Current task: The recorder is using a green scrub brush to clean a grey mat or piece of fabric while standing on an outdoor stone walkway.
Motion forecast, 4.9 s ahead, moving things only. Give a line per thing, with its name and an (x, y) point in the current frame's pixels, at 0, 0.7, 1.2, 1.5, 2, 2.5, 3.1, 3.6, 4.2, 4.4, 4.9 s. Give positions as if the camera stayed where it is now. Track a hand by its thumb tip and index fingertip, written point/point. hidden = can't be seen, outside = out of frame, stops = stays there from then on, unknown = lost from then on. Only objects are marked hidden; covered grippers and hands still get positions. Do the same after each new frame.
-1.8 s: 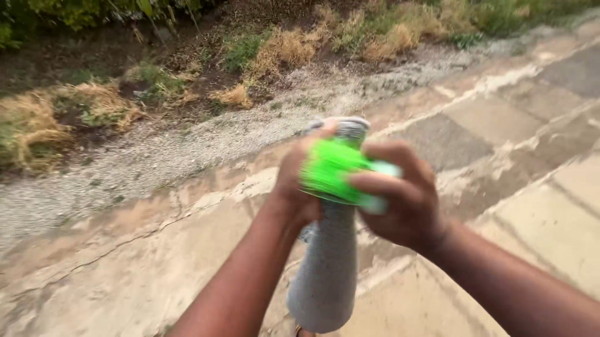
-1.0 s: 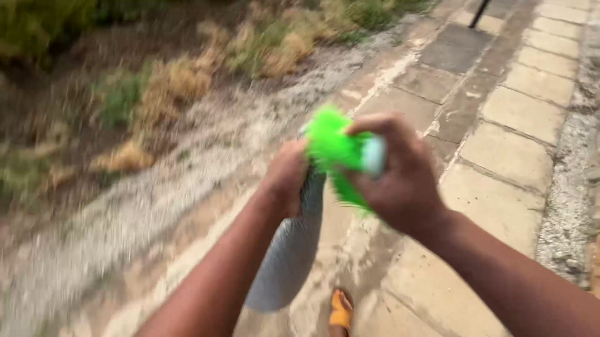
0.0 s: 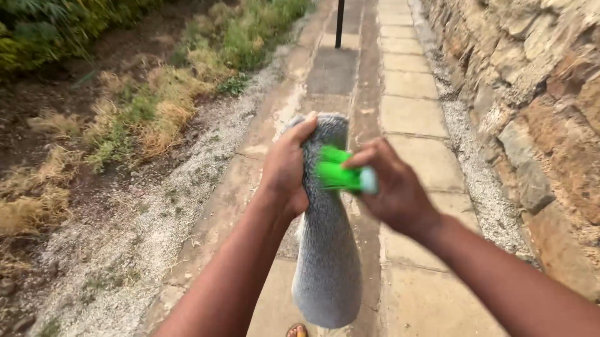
green scrub brush: (347, 173) (325, 124) (331, 67) (341, 52) (334, 43) (343, 21) outside outside outside outside outside
grey fabric mat: (325, 225) (281, 118) (303, 83) (319, 68) (308, 68) (318, 38) (353, 25) (352, 8) outside outside outside
left hand: (307, 120)/(327, 131) (290, 60)/(301, 73) (298, 60)/(298, 66) (319, 36)/(328, 41) (319, 38)/(315, 34) (330, 20)/(333, 18) (353, 12)/(356, 10) outside outside outside outside
right hand: (342, 186)/(349, 165) (319, 129)/(317, 111) (323, 65)/(323, 53) (332, 46)/(339, 26) (333, 20)/(338, 28) (338, 23)/(347, 15) (360, 3)/outside (376, 1)/outside outside outside outside

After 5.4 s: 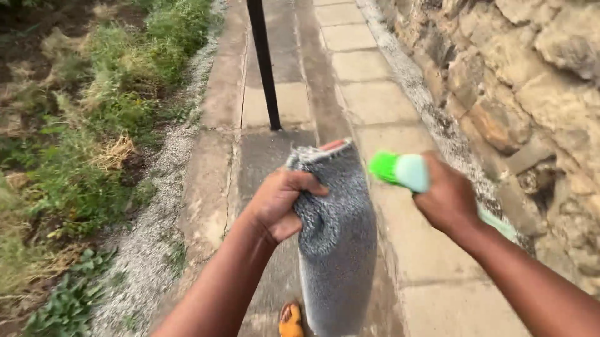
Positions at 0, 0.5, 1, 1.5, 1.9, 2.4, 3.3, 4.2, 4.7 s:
green scrub brush: (401, 171) (301, 79) (306, 52) (272, 13) (201, 6) (122, 25) (105, 44) (209, 22) (213, 20)
grey fabric mat: (336, 234) (281, 136) (270, 72) (240, 31) (191, 33) (102, 39) (137, 49) (239, 22) (242, 19)
left hand: (319, 186)/(341, 145) (281, 82)/(294, 79) (261, 48)/(267, 40) (221, 11)/outside (175, 17)/(176, 6) (91, 35)/(81, 23) (126, 45)/(93, 51) (231, 15)/(213, 18) (233, 11)/(219, 12)
right hand: (416, 187)/(412, 162) (311, 99)/(319, 68) (319, 64)/(315, 34) (280, 20)/(273, 2) (210, 9)/outside (132, 31)/(123, 16) (122, 47)/(97, 41) (209, 20)/(215, 26) (212, 20)/(215, 20)

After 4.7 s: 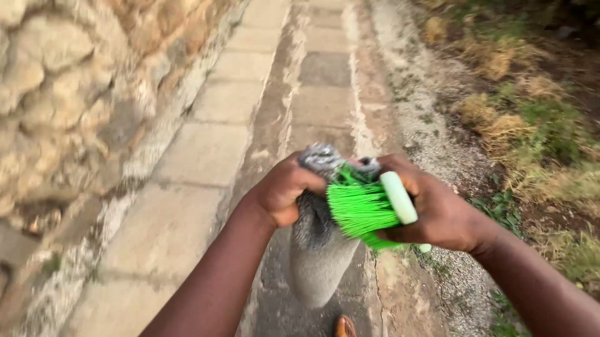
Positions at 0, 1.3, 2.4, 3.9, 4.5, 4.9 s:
green scrub brush: (373, 209) (465, 218) (398, 238) (356, 272) (349, 287) (334, 308)
grey fabric mat: (321, 234) (418, 248) (367, 252) (327, 269) (324, 277) (322, 284)
left hand: (331, 189)/(355, 167) (432, 190)/(452, 171) (369, 209)/(373, 200) (321, 246)/(332, 247) (318, 264)/(325, 266) (307, 275)/(316, 276)
right hand: (381, 240)/(362, 178) (459, 248)/(459, 196) (392, 258)/(403, 226) (354, 288)/(366, 263) (349, 300)/(356, 277) (341, 321)/(340, 293)

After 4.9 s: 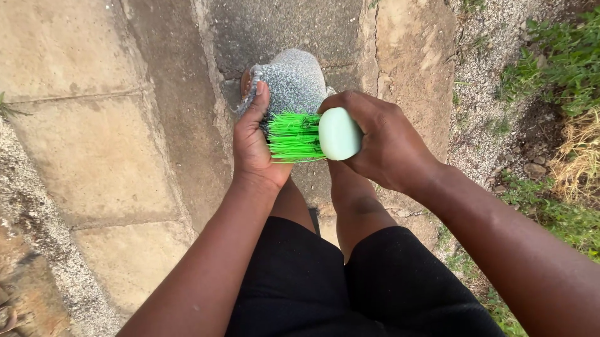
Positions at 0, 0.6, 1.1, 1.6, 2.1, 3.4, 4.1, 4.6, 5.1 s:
green scrub brush: (315, 136) (300, 140) (307, 144) (303, 172) (339, 126) (338, 106) (325, 116) (350, 125) (334, 126)
grey fabric mat: (291, 92) (288, 93) (284, 92) (295, 104) (297, 121) (291, 105) (271, 113) (278, 117) (268, 112)
left hand: (259, 86)/(278, 78) (251, 95)/(276, 94) (253, 112)/(273, 105) (261, 125)/(313, 134) (261, 118)/(311, 113) (326, 160)/(312, 137) (294, 128)/(291, 124) (259, 111)/(281, 102) (242, 111)/(289, 105)
right hand: (327, 150)/(323, 111) (309, 154)/(298, 105) (323, 154)/(324, 108) (316, 172)/(312, 147) (350, 142)/(352, 110) (336, 142)/(357, 99) (336, 146)/(356, 98) (358, 141)/(352, 108) (342, 144)/(354, 104)

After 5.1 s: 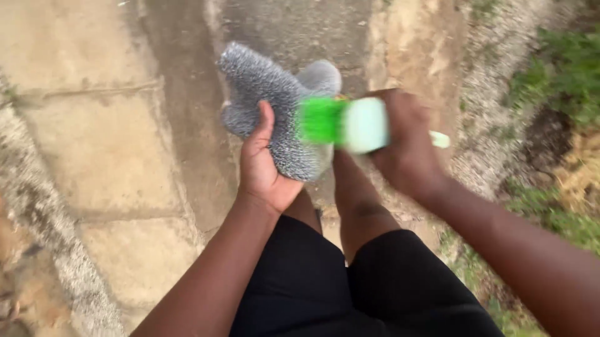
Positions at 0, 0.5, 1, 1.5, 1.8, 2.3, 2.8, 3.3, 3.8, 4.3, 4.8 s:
green scrub brush: (345, 124) (320, 129) (288, 169) (308, 175) (359, 114) (344, 141) (333, 142) (323, 179) (318, 173) (382, 91) (443, 140)
grey fabric mat: (281, 108) (272, 75) (296, 70) (316, 55) (304, 41) (321, 53) outside (367, 24) outside (380, 10) (381, 38)
left hand: (256, 107)/(301, 102) (266, 82)/(309, 81) (281, 65)/(334, 78) (294, 49)/(366, 88) (285, 64)/(338, 75) (301, 35)/(358, 58) outside/(416, 27) (343, 35)/(394, 61) outside/(421, 15) outside/(412, 3) (378, 42)/(387, 62)
right hand: (352, 142)/(365, 102) (345, 144)/(349, 97) (332, 161)/(335, 122) (327, 181)/(333, 145) (374, 145)/(408, 83) (380, 142)/(415, 92) (392, 145)/(438, 79) (377, 164)/(430, 96) (383, 159)/(426, 107) (397, 107)/(431, 39) (448, 155)/(491, 102)

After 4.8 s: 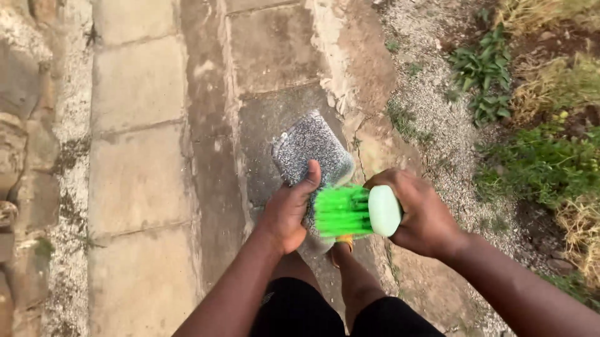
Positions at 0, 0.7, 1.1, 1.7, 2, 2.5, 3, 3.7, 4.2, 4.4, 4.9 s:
green scrub brush: (359, 211) (361, 229) (354, 239) (316, 233) (292, 236) (298, 212) (305, 195) (341, 168) (378, 121) (374, 112) (364, 132)
grey fabric mat: (317, 168) (341, 164) (337, 179) (311, 185) (300, 169) (307, 159) (291, 242) (282, 210) (294, 183) (294, 173) (280, 178)
left hand: (309, 170)/(329, 179) (345, 187)/(340, 189) (338, 207)/(338, 189) (303, 206)/(315, 202) (305, 188)/(317, 200) (304, 200)/(303, 176) (318, 210)/(316, 190) (281, 207)/(274, 198) (295, 172)/(275, 183) (287, 156)/(266, 174) (261, 134)/(274, 157)
right hand: (369, 220)/(370, 188) (370, 232)/(360, 200) (371, 234)/(350, 215) (331, 244)/(305, 208) (314, 255)/(288, 209) (318, 230)/(299, 185) (324, 218)/(304, 167) (345, 193)/(337, 145) (376, 156)/(393, 109) (367, 149)/(381, 101) (360, 157)/(383, 132)

